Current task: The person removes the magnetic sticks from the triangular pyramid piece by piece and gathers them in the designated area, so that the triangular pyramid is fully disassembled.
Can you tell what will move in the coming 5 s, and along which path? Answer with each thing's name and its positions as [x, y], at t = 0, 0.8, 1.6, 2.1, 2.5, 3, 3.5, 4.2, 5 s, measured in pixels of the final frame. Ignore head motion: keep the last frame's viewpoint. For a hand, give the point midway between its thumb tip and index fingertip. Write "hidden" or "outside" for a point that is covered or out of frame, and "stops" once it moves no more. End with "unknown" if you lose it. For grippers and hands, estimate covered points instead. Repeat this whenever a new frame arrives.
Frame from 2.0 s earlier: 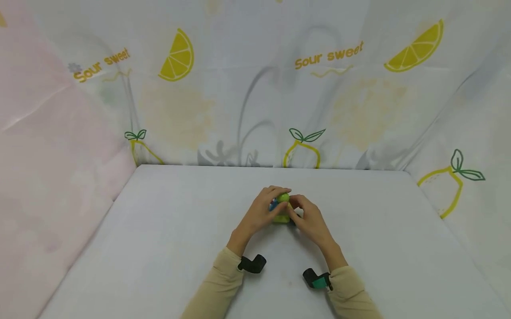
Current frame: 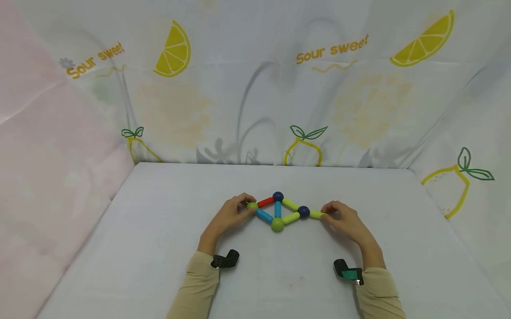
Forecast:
green magnetic ball: [252, 208] [255, 209] [257, 214] [257, 215] [254, 207] [256, 186] [261, 179] stops
green magnetic ball: [277, 225] [281, 226] [286, 227] hidden hidden hidden hidden [289, 230] [287, 230]
dark blue magnetic ball: [278, 197] hidden hidden [287, 199] stops
dark blue magnetic ball: [303, 212] hidden [315, 213] stops
blue magnetic stick: [264, 216] [268, 218] [272, 221] [271, 221] [272, 224] stops
blue magnetic stick: [278, 210] hidden hidden hidden [288, 206] [287, 207] [287, 208] stops
lime magnetic stick: [317, 214] [322, 215] [328, 218] stops
lime magnetic stick: [291, 205] hidden hidden [300, 207] [301, 206] [300, 208] [300, 208] [297, 205] [296, 206]
lime magnetic stick: [291, 218] [291, 222] [300, 219] [306, 218] [307, 217] [308, 218] [307, 219] [299, 224] [298, 225]
left hand: [251, 206] [255, 210] [256, 217] [256, 217] [252, 208] [255, 185] [260, 178] [265, 204] [274, 232]
right hand: [319, 215] [263, 203] [263, 202] [264, 221] [266, 226] [265, 228] [264, 228] [280, 228] [280, 231]

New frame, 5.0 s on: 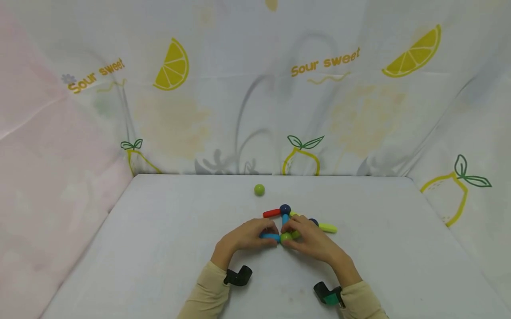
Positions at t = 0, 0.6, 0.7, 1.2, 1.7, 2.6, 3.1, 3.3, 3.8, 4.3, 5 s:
green magnetic ball: [286, 239] [289, 238] [289, 239] [290, 244] [291, 245] [292, 247] [295, 252] stops
dark blue magnetic ball: [285, 210] [288, 210] [289, 210] [288, 214] [288, 215] [287, 214] [286, 219] stops
blue magnetic stick: [271, 237] [253, 225] [252, 222] [243, 213] [238, 210] stops
red magnetic stick: [271, 213] [275, 213] [275, 214] [274, 219] [274, 220] [275, 219] [274, 226] [274, 225] [272, 224] [258, 217] [240, 213]
blue magnetic stick: [285, 221] [288, 221] [289, 221] [288, 226] [288, 227] [289, 229] [291, 235] stops
lime magnetic stick: [294, 214] [298, 214] [297, 214] [297, 218] [297, 218] [299, 220] [298, 224] stops
lime magnetic stick: [296, 234] [299, 234] [299, 235] [301, 238] [302, 240] [301, 240] [303, 246] stops
left hand: [272, 242] [256, 227] [254, 225] [243, 214] [238, 211] [268, 216] [276, 225] [276, 226] [273, 224] [260, 220] [240, 215]
right hand: [279, 241] [282, 240] [282, 240] [283, 245] [284, 245] [285, 215] [284, 219] [284, 221] stops

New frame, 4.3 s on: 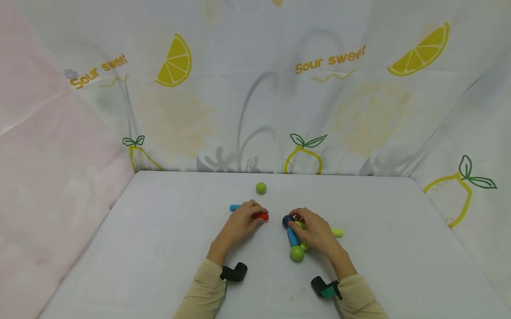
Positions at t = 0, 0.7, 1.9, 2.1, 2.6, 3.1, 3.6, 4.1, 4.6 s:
dark blue magnetic ball: [287, 221] [288, 221] [283, 224] [283, 224] [282, 224] [278, 224] [277, 222] [270, 208] [252, 189]
red magnetic stick: [260, 215] [242, 211] [238, 213] stops
left hand: [261, 218] [241, 213] [280, 225] [282, 225] [280, 227] [277, 226] [276, 223] [268, 209] [250, 190]
right hand: [285, 221] [289, 221] [287, 226] [286, 226] [286, 227] [291, 222] [281, 235] stops

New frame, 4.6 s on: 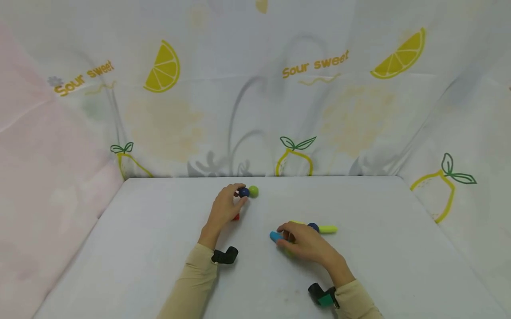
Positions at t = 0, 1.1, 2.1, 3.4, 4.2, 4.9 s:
green magnetic ball: [287, 251] [285, 243] [286, 238] [278, 239] [274, 238] [272, 240]
blue magnetic stick: [277, 238] [270, 236] [242, 229] [232, 223] stops
lime magnetic stick: [299, 224] [298, 222] [302, 219] [292, 218] [289, 218] [286, 219]
left hand: [242, 193] [268, 232] [242, 230] [258, 232] [275, 240] [271, 243]

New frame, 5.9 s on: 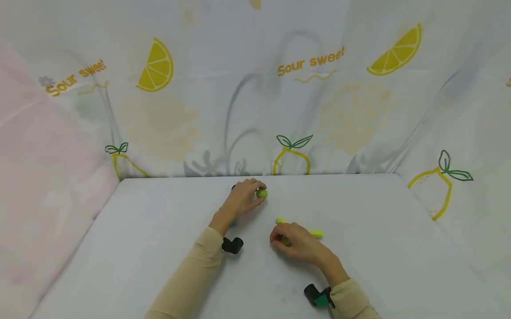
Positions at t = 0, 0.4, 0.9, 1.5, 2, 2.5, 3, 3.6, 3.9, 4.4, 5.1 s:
lime magnetic stick: [315, 233] [315, 232] [315, 232] [304, 218] [276, 218] [272, 223] [272, 223] [272, 224] [272, 227] stops
lime magnetic stick: [282, 222] [282, 221] [277, 221] [280, 228] [271, 236] [271, 238] [270, 237] [269, 237] [262, 238] [236, 226] [227, 227]
lime magnetic stick: [285, 240] [285, 241] [282, 245] [292, 246] [298, 235] stops
left hand: [260, 195] [260, 191] [262, 190] [280, 230] [272, 238] [272, 240] [271, 239] [270, 240] [262, 240] [234, 230] [229, 229]
right hand: [268, 245] [267, 244] [268, 240] [291, 238] [291, 237] [281, 233] stops

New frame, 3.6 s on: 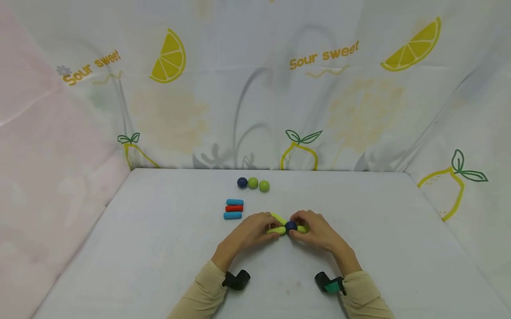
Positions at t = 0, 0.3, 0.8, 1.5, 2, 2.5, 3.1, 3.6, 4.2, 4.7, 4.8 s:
lime magnetic stick: [279, 218] [278, 221] [278, 221] [278, 223] [274, 229] [272, 234] [259, 235] [238, 228] [232, 226] stops
lime magnetic stick: [276, 230] [270, 231] [244, 219] [235, 219] [230, 220] stops
left hand: [276, 234] [268, 234] [241, 223] [237, 222] [273, 232] [271, 238] [258, 240] [236, 231] [232, 226] [279, 233] [282, 234]

